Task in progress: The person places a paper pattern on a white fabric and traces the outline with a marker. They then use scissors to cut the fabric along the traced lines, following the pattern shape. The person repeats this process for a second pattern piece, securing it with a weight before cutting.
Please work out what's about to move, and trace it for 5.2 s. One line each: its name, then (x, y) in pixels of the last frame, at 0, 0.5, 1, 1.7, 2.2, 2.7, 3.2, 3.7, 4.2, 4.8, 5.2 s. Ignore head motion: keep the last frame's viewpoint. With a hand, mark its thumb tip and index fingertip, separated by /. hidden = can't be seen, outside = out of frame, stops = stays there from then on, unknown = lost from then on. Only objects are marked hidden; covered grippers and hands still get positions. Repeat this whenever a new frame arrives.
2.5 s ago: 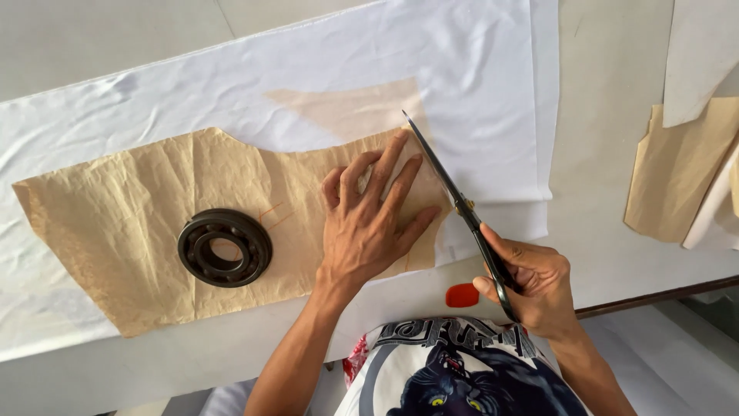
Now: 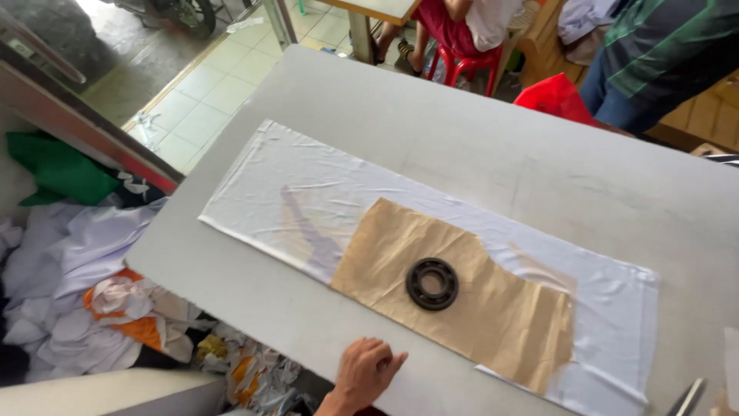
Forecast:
black tailor's scissors: hidden hidden (711, 410) (639, 383) (662, 372) (678, 405) (729, 397) (658, 353) (655, 347) (657, 341) (650, 341)
white fabric offcut: (591, 291) (591, 291) (591, 291) (591, 291) (597, 283) (597, 270) (595, 269) (584, 274) stops
left hand: (406, 354)/(381, 367) (412, 358)/(387, 374) (427, 356)/(416, 364) (550, 301)/(516, 268) (561, 302)/(513, 266) (562, 296)/(511, 267) (565, 291)/(512, 266) (566, 290)/(510, 265) stops

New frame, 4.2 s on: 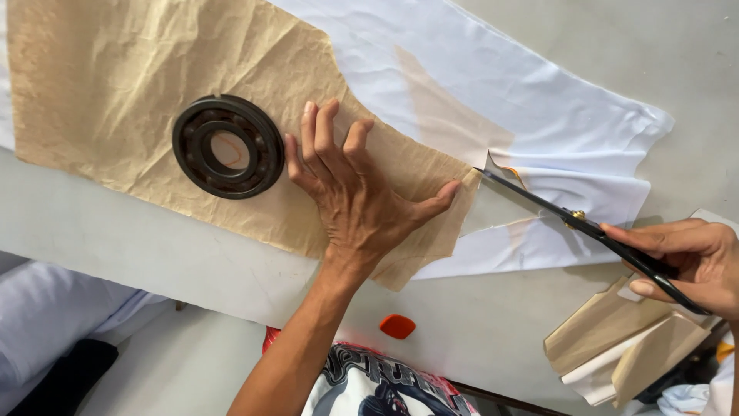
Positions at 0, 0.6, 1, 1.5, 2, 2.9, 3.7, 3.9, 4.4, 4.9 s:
black tailor's scissors: (576, 221) (584, 213) (575, 216) (577, 208) (565, 206) (539, 204) (523, 196) (523, 199) (510, 197) (496, 191)
left hand: (464, 177)/(366, 125) (462, 174)/(366, 122) (460, 174)/(364, 122) (460, 175)/(364, 127) (454, 174)/(361, 125) (456, 174)/(350, 109) (455, 174)/(349, 107) stops
right hand: (629, 288)/(611, 227) (642, 276)/(614, 215) (628, 283)/(607, 221) (632, 276)/(608, 211) (611, 278)/(596, 212) (579, 278)/(567, 206) (560, 269)/(550, 200) (559, 275)/(551, 200) (543, 274)/(536, 201) (526, 266)/(521, 199)

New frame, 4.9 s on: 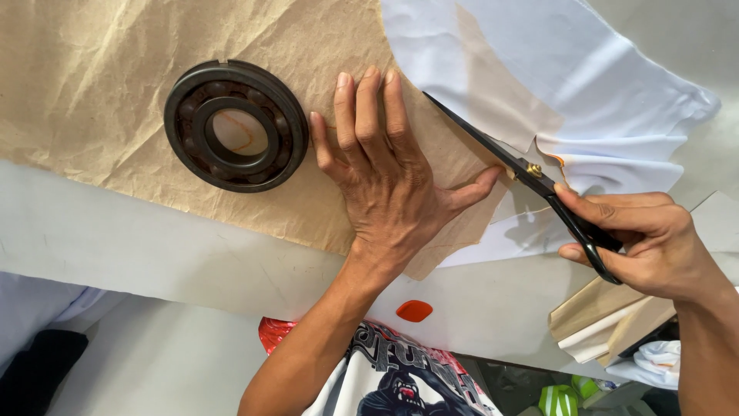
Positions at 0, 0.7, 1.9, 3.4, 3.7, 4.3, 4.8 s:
black tailor's scissors: (532, 176) (537, 187) (536, 177) (519, 184) (512, 186) (494, 186) (473, 199)
left hand: (511, 159)/(390, 78) (426, 173)/(396, 79) (385, 130)/(362, 23) (378, 128)/(358, 21) (377, 125)/(363, 11) (380, 120)/(362, 8) (391, 100)/(361, 14)
right hand: (561, 254)/(560, 185) (581, 277)/(571, 203) (578, 263)/(575, 190) (541, 263)/(546, 192) (529, 269)/(541, 194) (500, 268)/(520, 197) (470, 277)/(495, 212)

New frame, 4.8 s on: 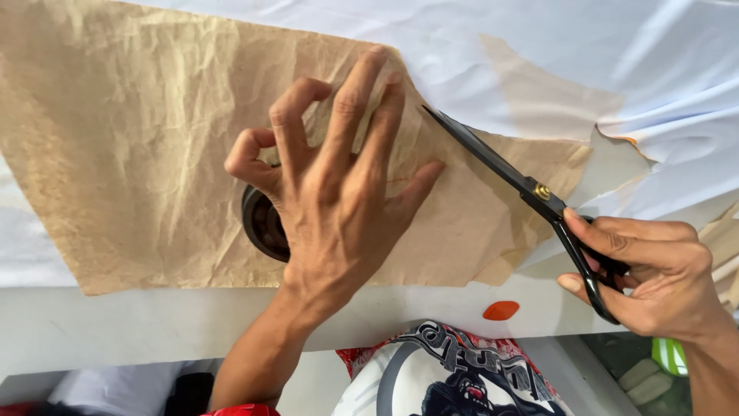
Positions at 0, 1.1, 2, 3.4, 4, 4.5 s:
black tailor's scissors: (542, 198) (507, 205) (481, 200) (449, 185) (440, 169) (434, 146)
left hand: (436, 141)/(389, 81) (406, 146)/(392, 75) (401, 153)/(388, 64) (404, 159)/(393, 57) (401, 165)/(393, 55) (397, 164)/(396, 55)
right hand: (558, 279)/(570, 208) (513, 291)/(538, 223) (474, 282)/(506, 223) (432, 269)/(467, 214) (420, 262)/(459, 197) (414, 243)/(451, 174)

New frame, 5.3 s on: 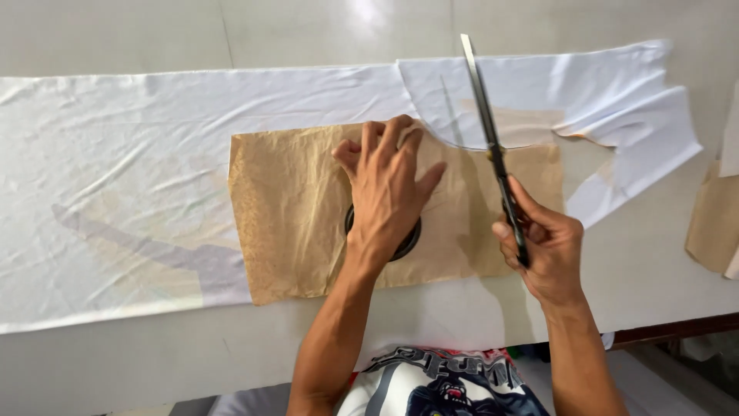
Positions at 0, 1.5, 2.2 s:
black tailor's scissors: (497, 157) (682, 266) (586, 375)
left hand: (443, 168)/(421, 138) (391, 382)/(375, 364) outside
right hand: (495, 229)/(511, 179) (660, 327)/(680, 277) outside/(588, 383)

